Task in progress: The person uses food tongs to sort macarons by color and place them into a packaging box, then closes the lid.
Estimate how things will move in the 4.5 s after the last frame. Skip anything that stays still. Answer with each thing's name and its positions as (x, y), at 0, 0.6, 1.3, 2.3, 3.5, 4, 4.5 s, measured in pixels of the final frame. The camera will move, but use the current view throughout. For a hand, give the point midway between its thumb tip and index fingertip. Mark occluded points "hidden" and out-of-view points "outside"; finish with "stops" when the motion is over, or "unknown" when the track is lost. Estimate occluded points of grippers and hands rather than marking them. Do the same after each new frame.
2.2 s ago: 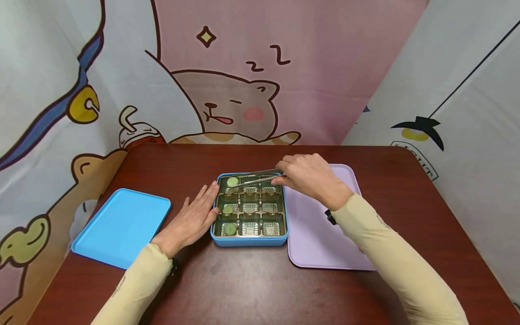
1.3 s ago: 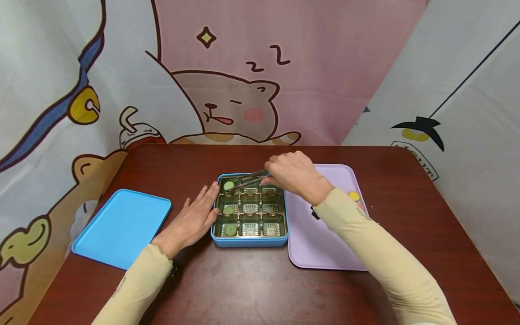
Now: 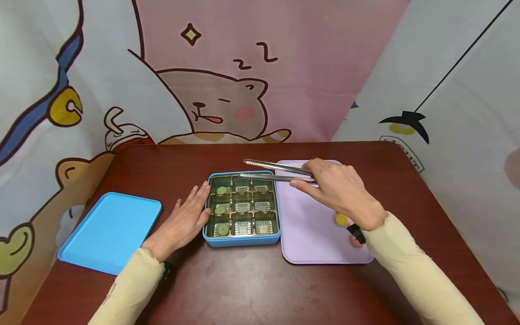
metal food tongs: (283, 172) (332, 183) (373, 198) (374, 201) (365, 200) (364, 200) (360, 199)
yellow macaron: hidden (344, 191) (344, 191) (342, 193) (329, 191) (329, 190) (323, 190)
right hand: (305, 180) (356, 195) (397, 212) (400, 217) (387, 212) (386, 212) (380, 212)

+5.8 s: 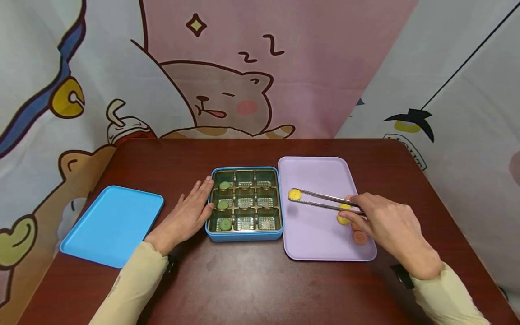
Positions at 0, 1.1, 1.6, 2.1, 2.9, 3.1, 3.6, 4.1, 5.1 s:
metal food tongs: (331, 202) (281, 216) (272, 216) (268, 214) (325, 197) (338, 195) (365, 199) (382, 204) (387, 217)
yellow macaron: (295, 194) (247, 219) (241, 221) (248, 221) stops
right hand: (353, 212) (304, 218) (297, 216) (291, 214) (349, 209) (362, 208) (390, 212) (409, 218) (414, 230)

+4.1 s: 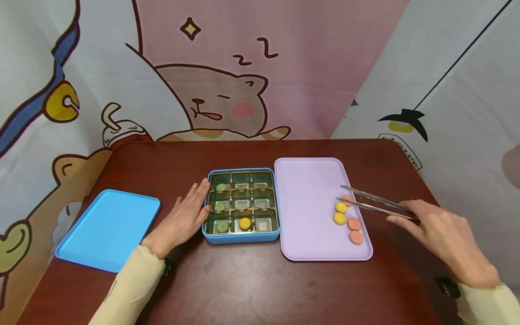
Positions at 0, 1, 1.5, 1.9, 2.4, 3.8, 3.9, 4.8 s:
metal food tongs: (377, 203) (383, 216) (378, 215) (376, 214) (370, 211) (337, 204) (335, 204) (308, 200)
yellow macaron: (340, 207) (340, 207) (340, 207) (339, 206) (330, 201) (299, 197) (296, 197) (269, 197)
right hand: (403, 217) (409, 228) (402, 226) (400, 225) (390, 222) (360, 213) (358, 212) (327, 206)

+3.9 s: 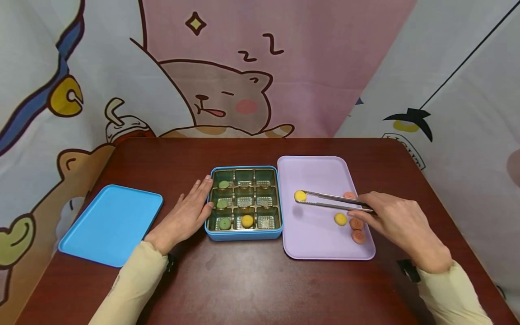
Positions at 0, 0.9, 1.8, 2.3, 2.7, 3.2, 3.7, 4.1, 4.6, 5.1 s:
metal food tongs: (339, 203) (311, 199) (289, 194) (281, 192) (275, 192) (270, 192) (266, 191) (270, 191) (292, 190) (324, 194)
yellow macaron: (300, 196) (272, 195) (252, 194) (247, 194) (243, 195) (242, 197) (241, 199) (247, 202) stops
right hand: (362, 212) (331, 205) (310, 199) (304, 197) (300, 196) (293, 194) (287, 195) (295, 194) (314, 196) (349, 204)

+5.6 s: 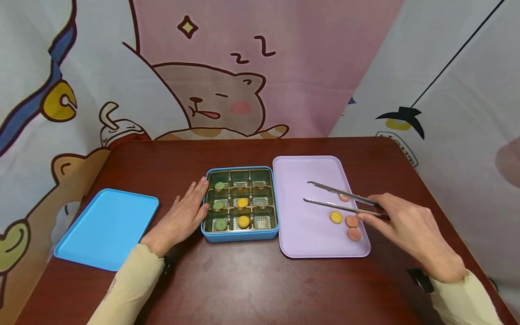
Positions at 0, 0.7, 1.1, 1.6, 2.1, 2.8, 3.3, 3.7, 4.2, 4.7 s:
metal food tongs: (345, 200) (379, 219) (379, 222) (373, 218) (373, 219) (370, 216) (359, 211) (352, 208) (340, 204) (332, 200)
yellow macaron: (336, 217) (336, 217) (336, 217) (335, 214) (332, 213) (332, 210) (321, 206) (313, 203) (302, 197) (293, 194)
right hand: (372, 213) (405, 231) (405, 232) (398, 228) (396, 228) (394, 226) (383, 222) (374, 217) (364, 214) (355, 210)

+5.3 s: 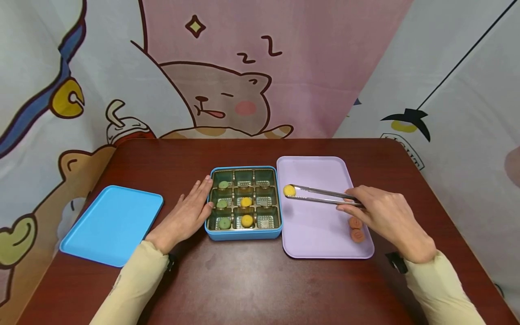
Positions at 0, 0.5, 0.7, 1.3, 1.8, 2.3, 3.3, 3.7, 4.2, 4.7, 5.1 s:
metal food tongs: (327, 196) (320, 192) (317, 191) (306, 185) (291, 178) (279, 173) (269, 173) (264, 173) (284, 168) (321, 177) (349, 189)
yellow macaron: (289, 190) (282, 188) (278, 186) (268, 182) (255, 179) (247, 177) (244, 180) (242, 184) stops
right hand: (349, 206) (342, 201) (338, 199) (327, 192) (313, 185) (302, 180) (290, 176) (286, 176) (308, 175) (344, 187) (371, 202)

